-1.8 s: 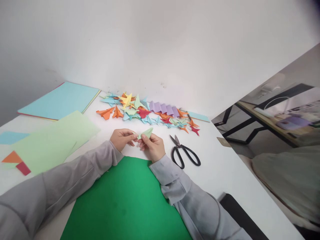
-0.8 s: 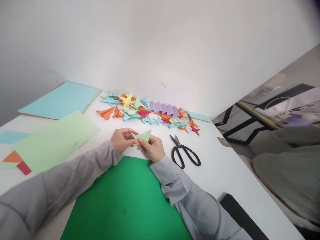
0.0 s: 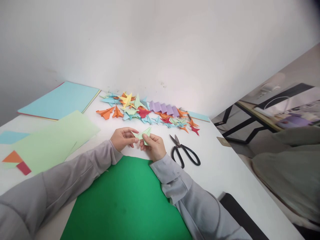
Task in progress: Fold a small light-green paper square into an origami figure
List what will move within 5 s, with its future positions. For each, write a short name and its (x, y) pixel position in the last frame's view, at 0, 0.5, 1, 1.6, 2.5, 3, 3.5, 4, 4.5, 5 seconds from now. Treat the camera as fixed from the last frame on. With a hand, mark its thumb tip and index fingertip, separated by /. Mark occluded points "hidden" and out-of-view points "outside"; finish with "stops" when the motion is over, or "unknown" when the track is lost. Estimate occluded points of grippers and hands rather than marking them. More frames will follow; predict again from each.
left hand: (142, 140)/(138, 133) (141, 137)/(138, 136) (143, 142)/(138, 138) (143, 141)/(138, 136) (139, 137)/(134, 133) (142, 140)/(138, 138) (143, 141)/(137, 137) (140, 136)/(136, 129) (139, 133)/(135, 133) (138, 131)/(135, 132)
right hand: (143, 134)/(141, 142) (146, 131)/(141, 141) (139, 137)/(141, 144) (144, 133)/(141, 143) (143, 135)/(142, 137) (139, 139)/(141, 140) (139, 139)/(141, 145) (143, 134)/(143, 139) (143, 133)/(142, 138) (144, 133)/(144, 135)

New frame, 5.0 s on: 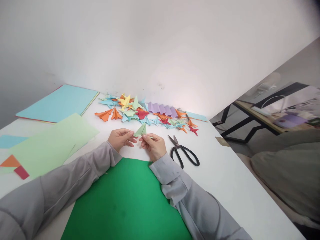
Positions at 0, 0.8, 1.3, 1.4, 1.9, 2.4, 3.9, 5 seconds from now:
light-green origami figure: (141, 132) (140, 133) (140, 134) (139, 135) (138, 135) (139, 136) (135, 148) (138, 140)
left hand: (136, 132)/(134, 134) (136, 130)/(134, 134) (138, 134)/(135, 134) (138, 134)/(136, 134) (137, 134)/(136, 136) (139, 140)/(135, 128) (138, 140)/(136, 139) (138, 136)/(136, 139)
right hand: (142, 135)/(143, 136) (146, 132)/(143, 138) (145, 133)/(144, 140) (145, 133)/(143, 140) (141, 137)/(141, 137) (144, 133)/(143, 143) (137, 143)/(139, 144) (140, 138)/(142, 140)

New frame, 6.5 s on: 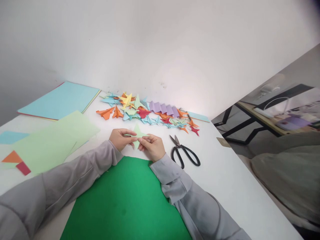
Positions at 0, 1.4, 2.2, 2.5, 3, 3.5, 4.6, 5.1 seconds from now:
light-green origami figure: (138, 135) (135, 129) (141, 134) stops
black-handled scissors: (181, 149) (180, 150) (154, 173) (142, 176) (138, 171) stops
right hand: (138, 138)/(141, 140) (181, 153)/(185, 146) (159, 164)/(151, 164) (143, 168)/(141, 176) (139, 163)/(139, 178) (141, 162)/(140, 178) (139, 162)/(140, 177) (138, 162)/(142, 180)

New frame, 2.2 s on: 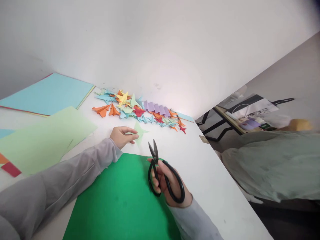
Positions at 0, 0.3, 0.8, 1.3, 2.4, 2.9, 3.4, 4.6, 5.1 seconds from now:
black-handled scissors: (158, 167) (148, 170) (144, 166) stops
right hand: (158, 159)/(150, 160) (144, 163)/(141, 172) (141, 159)/(139, 173) (142, 159)/(140, 173) (140, 158)/(140, 172) (140, 158)/(142, 175) (139, 159)/(141, 175) (138, 162)/(139, 171) (139, 160)/(136, 163)

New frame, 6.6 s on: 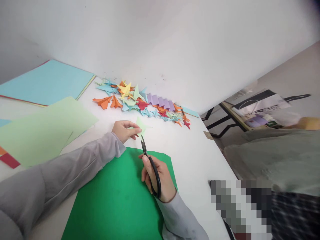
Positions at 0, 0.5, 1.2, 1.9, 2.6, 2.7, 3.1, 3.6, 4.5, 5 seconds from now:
black-handled scissors: (148, 163) (148, 163) (148, 164) (147, 164) (147, 164) (147, 164) (147, 164) (147, 165) (170, 143) (178, 130)
left hand: (145, 131)/(138, 129) (144, 130)/(138, 128) (144, 129)/(138, 128) (144, 129)/(138, 128) (144, 129)/(138, 128) (144, 129)/(138, 128) (144, 129)/(138, 128) (144, 130)/(138, 129) (144, 130)/(138, 125) (148, 133)/(141, 122)
right hand: (143, 155)/(139, 163) (143, 155)/(139, 165) (143, 155)/(138, 164) (141, 156)/(138, 164) (141, 157)/(140, 165) (140, 156)/(140, 166) (140, 157)/(141, 167) (140, 157)/(143, 169) (168, 147)/(169, 142) (175, 131)/(173, 132)

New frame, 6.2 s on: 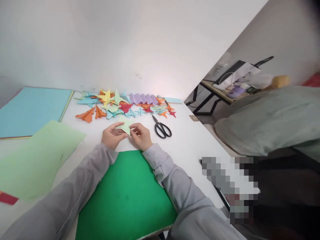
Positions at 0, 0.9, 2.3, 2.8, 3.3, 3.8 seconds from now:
light-green origami figure: (125, 128) (127, 129) (131, 139) (128, 134) (130, 135) (130, 132)
left hand: (130, 135)/(125, 123) (128, 137)/(128, 130) (132, 136)/(127, 135) (127, 131)/(121, 131) (128, 132)/(123, 133) (131, 138)/(128, 132)
right hand: (131, 131)/(129, 128) (132, 134)/(130, 132) (132, 130)/(131, 135) (131, 138)/(124, 131) (127, 139)/(126, 133) (130, 135)/(129, 129)

